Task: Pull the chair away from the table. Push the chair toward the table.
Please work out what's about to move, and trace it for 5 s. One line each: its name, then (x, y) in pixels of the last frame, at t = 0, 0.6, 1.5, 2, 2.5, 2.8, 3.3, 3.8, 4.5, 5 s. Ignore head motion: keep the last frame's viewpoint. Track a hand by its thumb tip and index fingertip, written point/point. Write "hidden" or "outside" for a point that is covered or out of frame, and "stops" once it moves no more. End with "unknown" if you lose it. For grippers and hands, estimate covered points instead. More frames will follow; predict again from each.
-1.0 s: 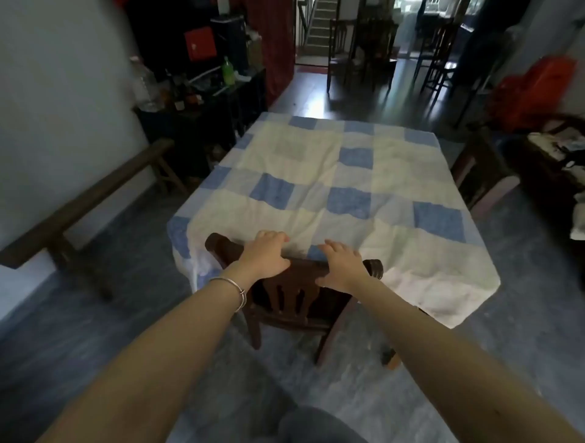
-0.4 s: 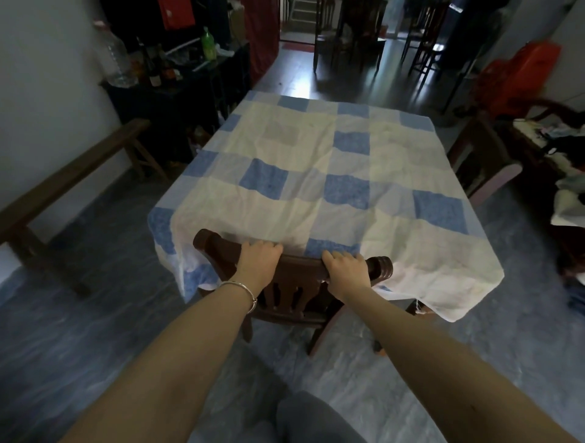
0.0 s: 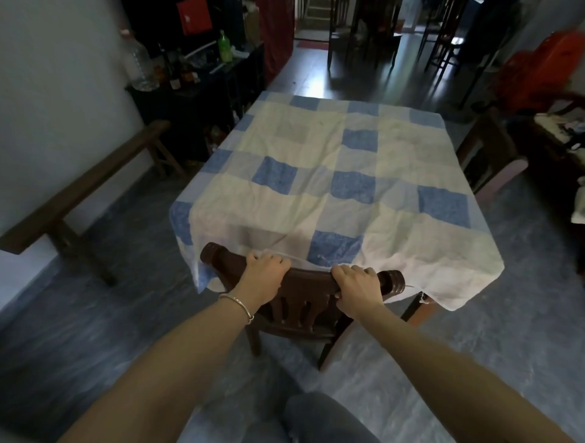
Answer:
dark wooden chair: (298, 303) outside outside outside outside outside outside outside outside outside
left hand: (276, 278)/(283, 263) (359, 419)/(353, 388) outside outside outside outside outside outside outside outside
right hand: (339, 296)/(335, 276) (443, 397)/(435, 370) outside outside outside outside outside outside outside outside

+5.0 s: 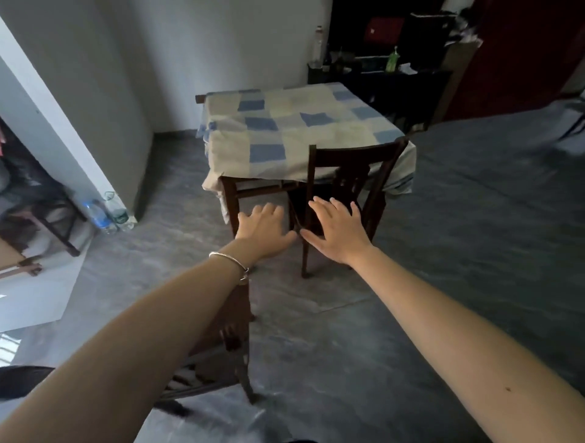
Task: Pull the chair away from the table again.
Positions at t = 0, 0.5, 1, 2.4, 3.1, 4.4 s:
dark wooden chair: (346, 194) (346, 194) (342, 200) (344, 245) (316, 319) (322, 329)
left hand: (295, 232)/(280, 213) (361, 162)/(346, 149) (354, 151)/(343, 140) (346, 198)/(347, 192) (309, 299)/(312, 283) (317, 342)/(318, 309)
right hand: (303, 230)/(313, 200) (376, 161)/(381, 136) (370, 156)/(369, 135) (388, 195)/(382, 182) (375, 299)/(366, 278) (373, 325)/(364, 300)

